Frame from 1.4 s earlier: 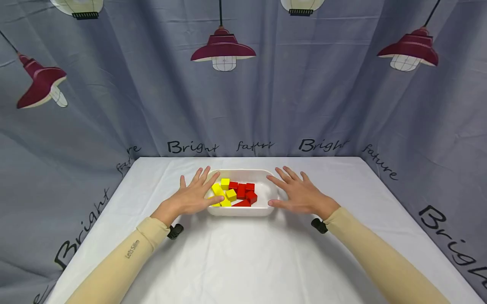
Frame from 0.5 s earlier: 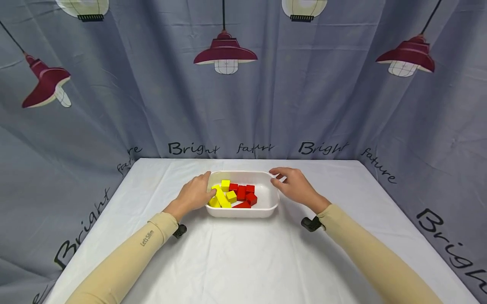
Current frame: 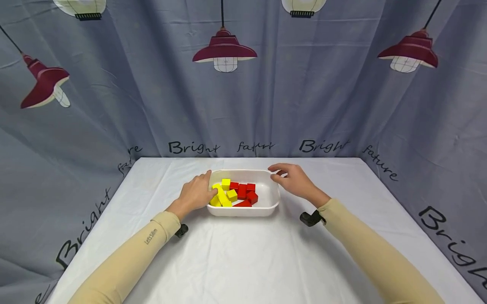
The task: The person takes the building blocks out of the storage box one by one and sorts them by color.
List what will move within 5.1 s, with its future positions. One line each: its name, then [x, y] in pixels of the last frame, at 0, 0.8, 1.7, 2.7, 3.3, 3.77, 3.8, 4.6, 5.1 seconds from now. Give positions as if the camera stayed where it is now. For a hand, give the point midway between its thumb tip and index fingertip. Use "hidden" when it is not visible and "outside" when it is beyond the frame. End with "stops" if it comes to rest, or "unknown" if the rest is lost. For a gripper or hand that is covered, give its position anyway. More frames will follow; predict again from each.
right hand: [276, 174] [264, 172] [254, 178] [257, 187] [258, 188] [261, 189] [261, 189] [258, 190] [255, 187]

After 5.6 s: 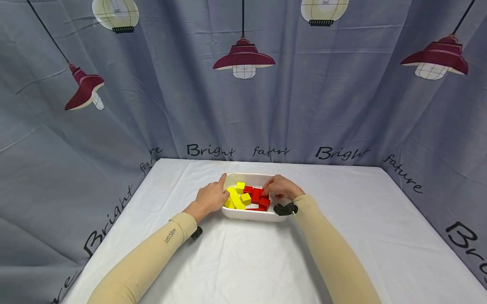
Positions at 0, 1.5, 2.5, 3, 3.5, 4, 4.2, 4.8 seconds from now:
red cube block: [265, 194] [264, 192] [287, 176] [298, 177] [299, 181] stops
right hand: [269, 193] [267, 190] [292, 173] [304, 175] [305, 179] [306, 183] [308, 182] [311, 183]

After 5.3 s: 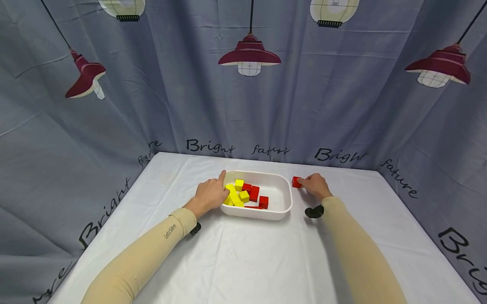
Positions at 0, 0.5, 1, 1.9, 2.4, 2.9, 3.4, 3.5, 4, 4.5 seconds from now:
right hand: [309, 182] [309, 180] [300, 178] [287, 190] [280, 198] [279, 207] [279, 210] [278, 210] stops

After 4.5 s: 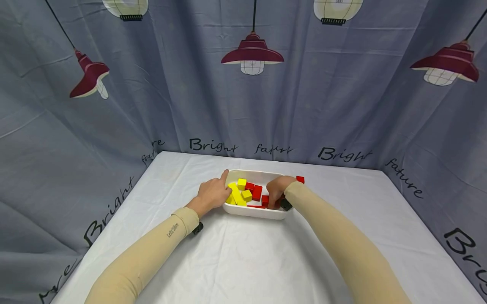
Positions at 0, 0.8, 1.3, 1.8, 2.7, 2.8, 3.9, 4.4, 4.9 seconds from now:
red cube block: [266, 200] [265, 200] [263, 194] [263, 188] [265, 186] [265, 187] [264, 189] stops
right hand: [278, 208] [275, 206] [274, 200] [272, 192] stops

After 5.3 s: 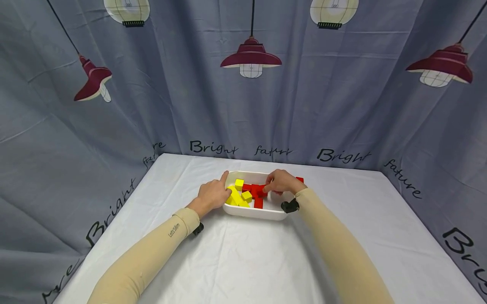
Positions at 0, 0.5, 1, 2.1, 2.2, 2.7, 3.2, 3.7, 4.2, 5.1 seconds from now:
red cube block: [262, 191] [266, 184] [278, 175] [309, 175] [309, 175] [311, 180] [309, 184] [306, 182] stops
right hand: [271, 190] [275, 184] [287, 176] [318, 176] [319, 177] [321, 181] [319, 184] [316, 184] [313, 181] [307, 182]

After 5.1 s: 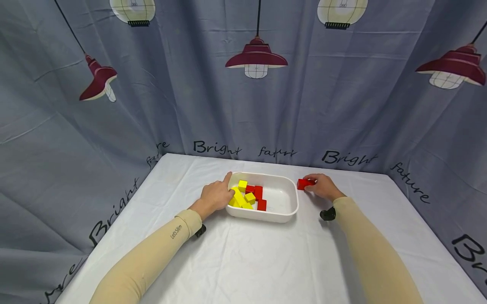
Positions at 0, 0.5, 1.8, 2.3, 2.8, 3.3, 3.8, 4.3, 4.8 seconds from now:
right hand: [311, 184] [312, 184] [307, 175] [298, 178] [289, 184] [281, 187] [276, 194] [273, 199] [273, 200]

